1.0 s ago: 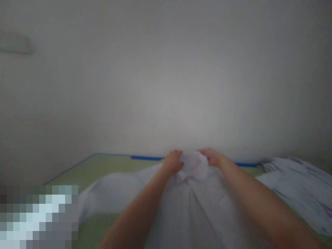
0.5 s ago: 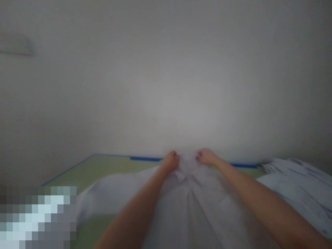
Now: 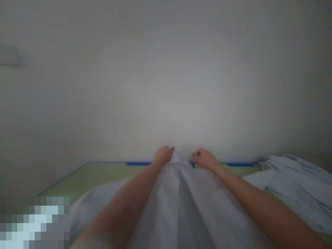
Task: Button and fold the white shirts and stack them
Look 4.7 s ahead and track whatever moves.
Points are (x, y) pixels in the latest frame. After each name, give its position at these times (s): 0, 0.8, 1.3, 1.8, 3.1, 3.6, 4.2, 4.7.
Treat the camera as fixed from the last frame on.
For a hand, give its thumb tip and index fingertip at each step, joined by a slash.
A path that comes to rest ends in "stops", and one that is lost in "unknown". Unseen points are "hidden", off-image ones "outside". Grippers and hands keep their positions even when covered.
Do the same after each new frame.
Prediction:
white long-sleeved shirt: (185, 227) (182, 241) (186, 233) (185, 228) (187, 239) (186, 245) stops
right hand: (193, 155)/(198, 159) (191, 191)/(190, 188) (192, 176)/(190, 178) (190, 181)/(189, 184) (189, 191)/(186, 190) (189, 191)/(186, 190) (189, 192)/(187, 192) (190, 192)/(187, 193)

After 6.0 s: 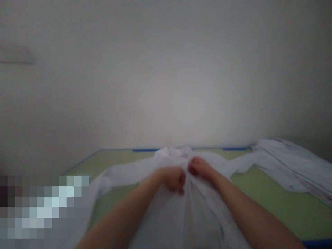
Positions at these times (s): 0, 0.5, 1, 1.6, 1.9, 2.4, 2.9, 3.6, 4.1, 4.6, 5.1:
white long-sleeved shirt: (187, 207) (189, 211) (188, 209) (192, 206) (192, 206) (193, 206) (193, 208) (194, 207) (194, 207) (194, 207) (191, 203)
left hand: (181, 195)/(180, 189) (183, 190)/(185, 191) (184, 190)/(185, 191) (193, 191)/(191, 198) (193, 192)/(192, 197) (193, 195)/(193, 197) (195, 193)/(191, 195) (192, 192)/(192, 195) (191, 191)/(193, 187) (192, 189)/(193, 188) (186, 161)/(187, 160)
right hand: (190, 165)/(191, 167) (197, 187)/(198, 182) unknown

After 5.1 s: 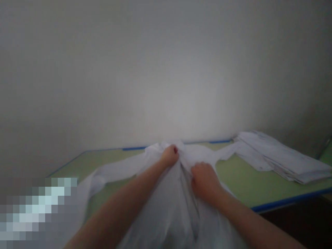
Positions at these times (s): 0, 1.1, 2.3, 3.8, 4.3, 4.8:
white long-sleeved shirt: (182, 190) (188, 197) (189, 200) (188, 199) (188, 199) (189, 203)
left hand: (177, 155)/(177, 154) (189, 200)/(190, 207) (188, 216)/(191, 222) (188, 202)/(185, 210) (190, 186)/(187, 190) outside
right hand: (196, 180)/(194, 178) (200, 196)/(202, 202) (198, 216)/(195, 219) (196, 199)/(196, 204) (194, 223)/(197, 227) outside

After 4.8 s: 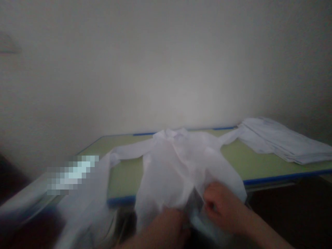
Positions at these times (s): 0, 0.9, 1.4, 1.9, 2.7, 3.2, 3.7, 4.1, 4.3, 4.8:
white long-sleeved shirt: (188, 174) (189, 176) (188, 177) (188, 177) (188, 180) (188, 181) stops
left hand: (184, 233)/(186, 235) (192, 211)/(194, 209) (199, 211)/(198, 209) (202, 215)/(198, 216) (204, 224)/(202, 229) (199, 232)/(203, 234) (201, 235)/(207, 236) (208, 237)/(217, 236) (209, 238)/(214, 237) (202, 236)/(207, 238)
right hand: (210, 208)/(211, 211) (213, 206)/(217, 212) (203, 213)/(206, 207) (204, 216)/(215, 221) (209, 221)/(211, 228) (207, 239)/(207, 235) (209, 238)/(206, 240) (208, 240)/(206, 242) (208, 237)/(206, 240) (209, 237)/(211, 240)

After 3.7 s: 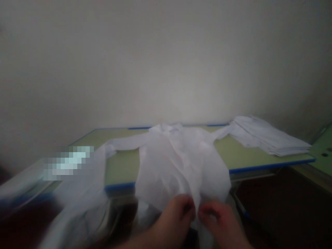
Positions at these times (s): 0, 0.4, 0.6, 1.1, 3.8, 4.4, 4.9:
white long-sleeved shirt: (183, 170) (184, 171) (183, 171) (184, 171) hidden (177, 152) (176, 149)
left hand: (193, 213)/(198, 214) (199, 213)/(207, 212) (200, 214)/(205, 214) (195, 213)/(199, 215) unknown

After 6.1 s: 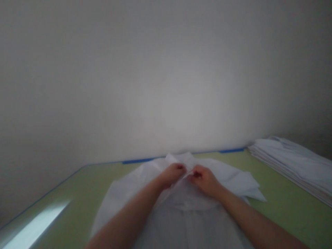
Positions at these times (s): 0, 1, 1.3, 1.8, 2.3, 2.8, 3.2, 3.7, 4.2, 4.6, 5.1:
right hand: (190, 177)/(192, 178) (192, 174)/(189, 175) (192, 175)/(189, 176) (192, 173)/(193, 175) (192, 172)/(195, 175) (194, 173)/(196, 176) stops

